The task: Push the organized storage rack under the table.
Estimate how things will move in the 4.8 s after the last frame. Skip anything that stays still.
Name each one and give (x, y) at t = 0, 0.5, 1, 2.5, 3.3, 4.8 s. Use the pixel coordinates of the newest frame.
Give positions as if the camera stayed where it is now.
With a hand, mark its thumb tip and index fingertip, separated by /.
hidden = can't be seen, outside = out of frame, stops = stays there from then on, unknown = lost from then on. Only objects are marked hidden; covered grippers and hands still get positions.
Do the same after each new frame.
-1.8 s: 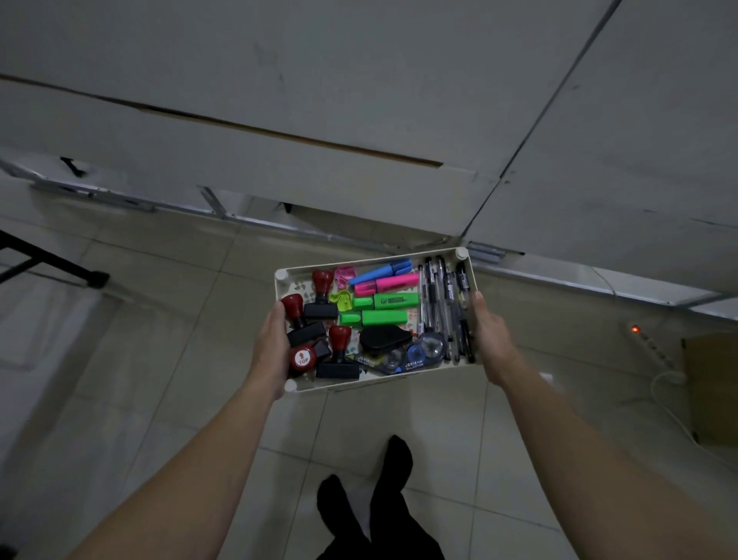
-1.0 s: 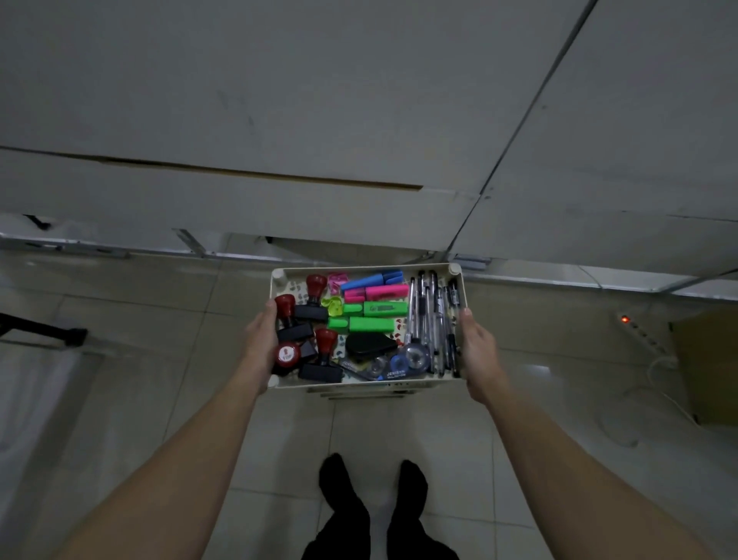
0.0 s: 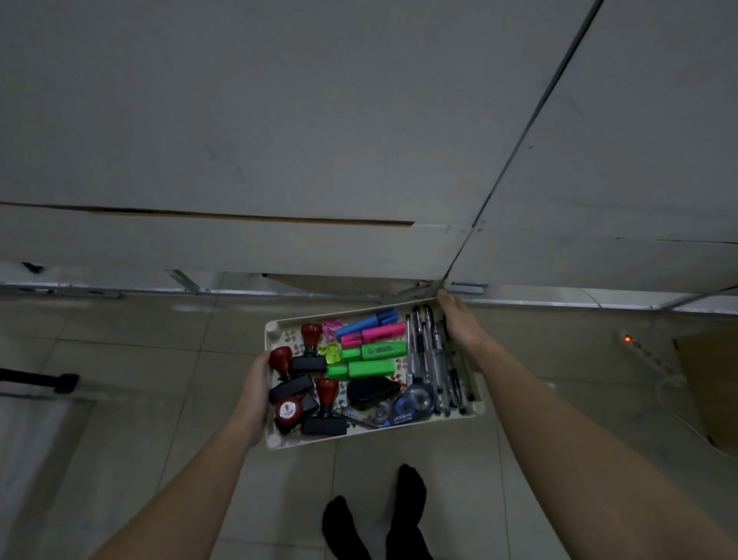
white tiered storage rack: (369, 373) (373, 375) (368, 376) (361, 332) (366, 294) (362, 246)
left hand: (276, 351)/(305, 362) (270, 322)/(286, 336) (268, 321)/(288, 336) (283, 269)/(304, 292) (276, 269)/(307, 287) (286, 193)/(302, 217)
right hand: (441, 287)/(447, 293) (439, 291)/(445, 298) (436, 288)/(440, 295) (452, 269)/(447, 290) (418, 206)/(430, 231) (431, 175)/(431, 202)

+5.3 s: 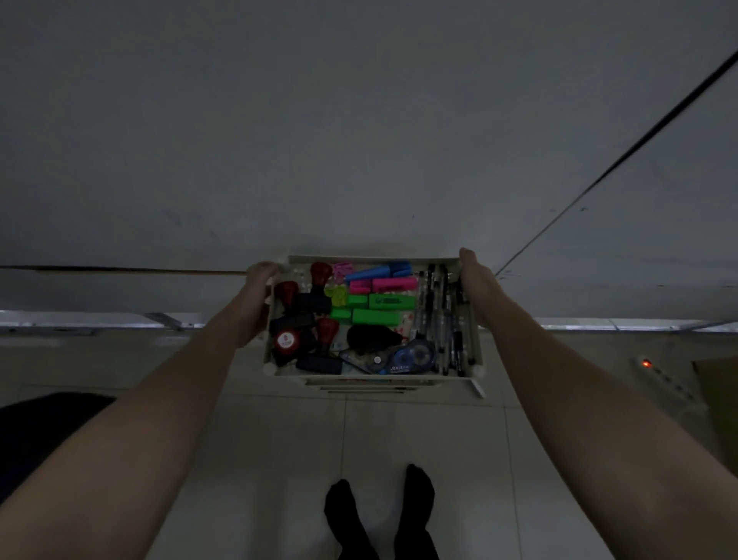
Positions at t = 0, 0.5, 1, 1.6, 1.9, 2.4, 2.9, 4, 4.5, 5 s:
white tiered storage rack: (374, 322) (376, 324) (371, 323) (373, 327) (375, 332) (372, 339) (371, 332) stops
left hand: (285, 259)/(286, 276) (288, 254)/(283, 277) (283, 249)/(284, 270) (277, 251)/(279, 266) (269, 294)/(296, 309) (241, 322)/(258, 317) (316, 388)/(309, 362) (318, 376)/(319, 373) stops
right hand: (465, 244)/(466, 260) (468, 249)/(461, 269) (462, 250)/(459, 265) (467, 245)/(457, 273) (470, 269)/(452, 280) (492, 299)/(466, 300) (403, 391)/(414, 369) (416, 367)/(414, 377) (415, 367)/(417, 380) (416, 363)/(415, 373)

